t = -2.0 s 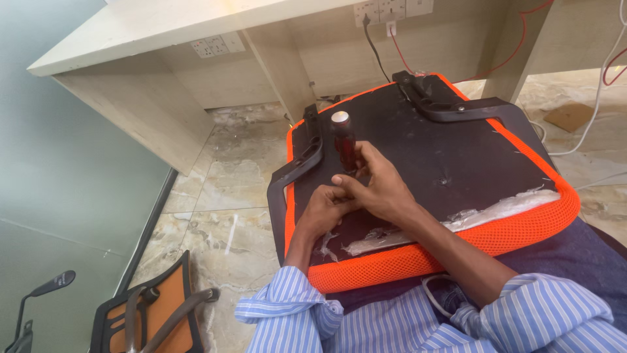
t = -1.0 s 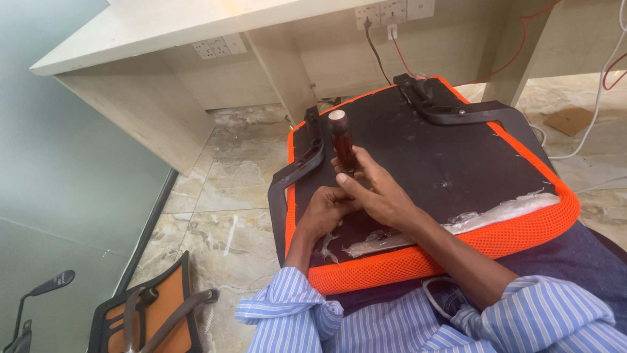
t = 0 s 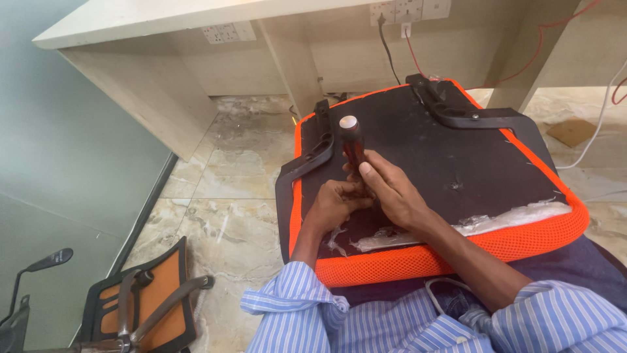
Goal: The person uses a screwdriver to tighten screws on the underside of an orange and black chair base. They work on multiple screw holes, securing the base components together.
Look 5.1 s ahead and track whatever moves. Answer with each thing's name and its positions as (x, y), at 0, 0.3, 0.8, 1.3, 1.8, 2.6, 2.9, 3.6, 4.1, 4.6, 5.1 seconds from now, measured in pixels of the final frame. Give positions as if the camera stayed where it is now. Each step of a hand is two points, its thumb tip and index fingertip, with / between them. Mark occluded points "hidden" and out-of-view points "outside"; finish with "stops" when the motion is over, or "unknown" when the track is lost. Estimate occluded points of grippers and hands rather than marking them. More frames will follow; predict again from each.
red-handled screwdriver: (357, 161) (357, 163) (360, 164) (348, 159) (375, 147) (372, 151) (371, 150) (368, 142) (377, 151) (366, 151) (350, 155)
right hand: (364, 166)/(348, 159) (354, 179)/(360, 165) (354, 179)/(363, 167) (359, 179)/(358, 162) (376, 163)/(369, 142) (367, 168)/(369, 147) (360, 167)/(368, 144) (368, 157)/(364, 137) (355, 166)/(363, 137) (356, 167)/(373, 142) (352, 171)/(354, 151)

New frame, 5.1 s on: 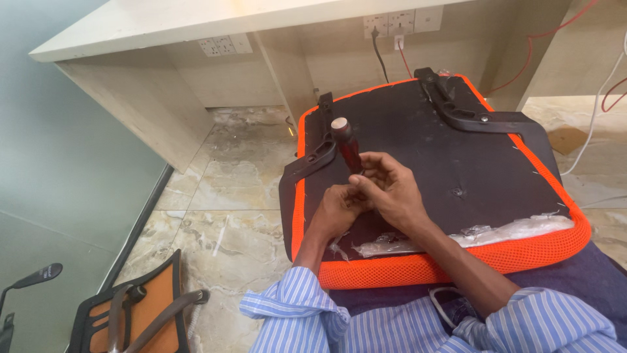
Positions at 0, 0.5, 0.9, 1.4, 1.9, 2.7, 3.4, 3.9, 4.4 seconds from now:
red-handled screwdriver: (353, 162) (357, 160) (373, 153) (359, 157) (354, 164) (359, 165) (362, 163) (365, 158) (363, 156)
right hand: (354, 178)/(356, 158) (359, 174)/(352, 153) (356, 171)/(374, 153) (369, 167)/(356, 150) (349, 183)/(358, 162) (348, 182)/(362, 160) (352, 180)/(365, 156) (361, 175)/(364, 148) (364, 171)/(361, 143)

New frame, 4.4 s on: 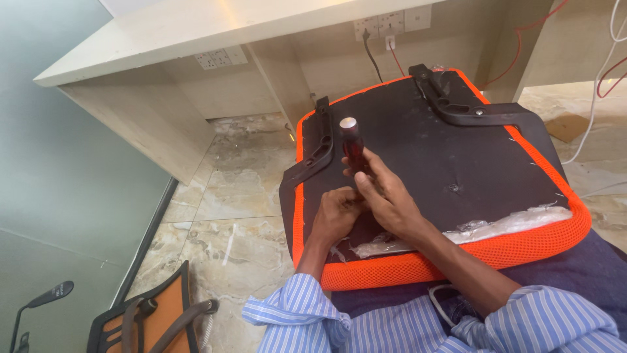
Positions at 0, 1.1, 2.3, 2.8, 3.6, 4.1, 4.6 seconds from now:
red-handled screwdriver: (358, 162) (361, 165) (362, 171) (363, 164) (357, 163) (353, 159) (378, 169)
right hand: (359, 177)/(355, 149) (350, 182)/(363, 154) (350, 185)/(366, 159) (361, 175)/(356, 147) (357, 177)/(357, 150) (356, 175)/(356, 147) (350, 181)/(366, 152)

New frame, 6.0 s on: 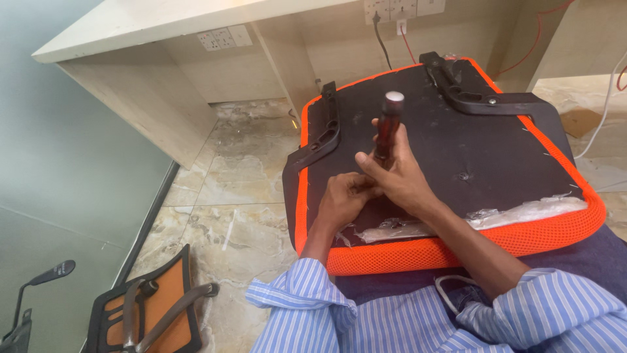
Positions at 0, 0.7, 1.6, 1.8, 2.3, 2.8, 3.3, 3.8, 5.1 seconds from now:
red-handled screwdriver: (385, 144) (381, 147) (369, 142) (379, 147) (373, 145) (368, 144) (392, 153) (377, 145) (386, 151)
right hand: (360, 157)/(376, 124) (360, 161)/(372, 124) (365, 156)/(375, 131) (355, 163)/(380, 143) (361, 159)/(375, 135) (366, 157)/(365, 130) (365, 157)/(393, 134) (368, 155)/(371, 132) (365, 157)/(378, 132)

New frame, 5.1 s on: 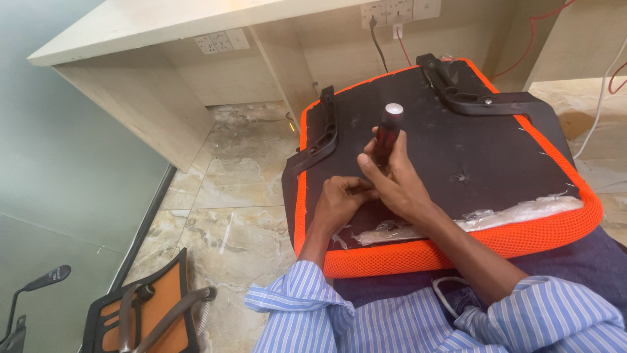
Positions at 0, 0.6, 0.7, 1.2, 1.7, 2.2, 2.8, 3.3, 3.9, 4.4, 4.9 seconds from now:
red-handled screwdriver: (383, 151) (369, 155) (378, 159) (344, 155) (352, 154) (361, 145) (365, 147) (384, 143) stops
right hand: (363, 158)/(376, 132) (354, 166)/(372, 151) (353, 166)/(381, 152) (359, 169)/(349, 145) (356, 168)/(346, 147) (355, 162)/(351, 132) (361, 159)/(363, 121) (381, 153)/(387, 132) (374, 160)/(383, 141) (375, 160)/(384, 141) (370, 168)/(385, 150)

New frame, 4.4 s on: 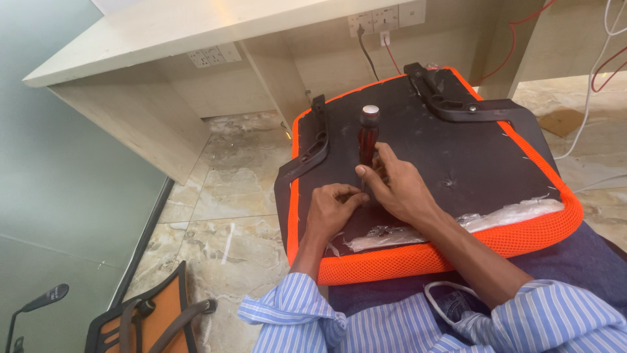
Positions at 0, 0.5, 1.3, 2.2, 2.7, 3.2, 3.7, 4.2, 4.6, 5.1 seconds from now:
red-handled screwdriver: (366, 153) (367, 156) (407, 177) (405, 183) (402, 181) (409, 129) (412, 128) (414, 126) (405, 130) (405, 132)
bunch of dark screws: hidden hidden hidden hidden hidden hidden (345, 172) (335, 172) (330, 176) (322, 173)
left hand: (365, 196)/(362, 191) (367, 196)/(365, 192) (405, 217)/(396, 218) (402, 229)/(397, 232) (401, 238)/(397, 240) (413, 224)/(405, 240) (339, 162)/(344, 151) (326, 160)/(330, 146) (324, 172)/(319, 147) (328, 169)/(318, 168)
right hand: (361, 169)/(369, 150) (356, 178)/(371, 159) (407, 183)/(415, 169) (400, 190)/(417, 188) (399, 189)/(417, 188) (399, 134)/(411, 150) (412, 116)/(399, 134) (406, 123)/(400, 139) (395, 130)/(395, 147) (395, 132)/(394, 147)

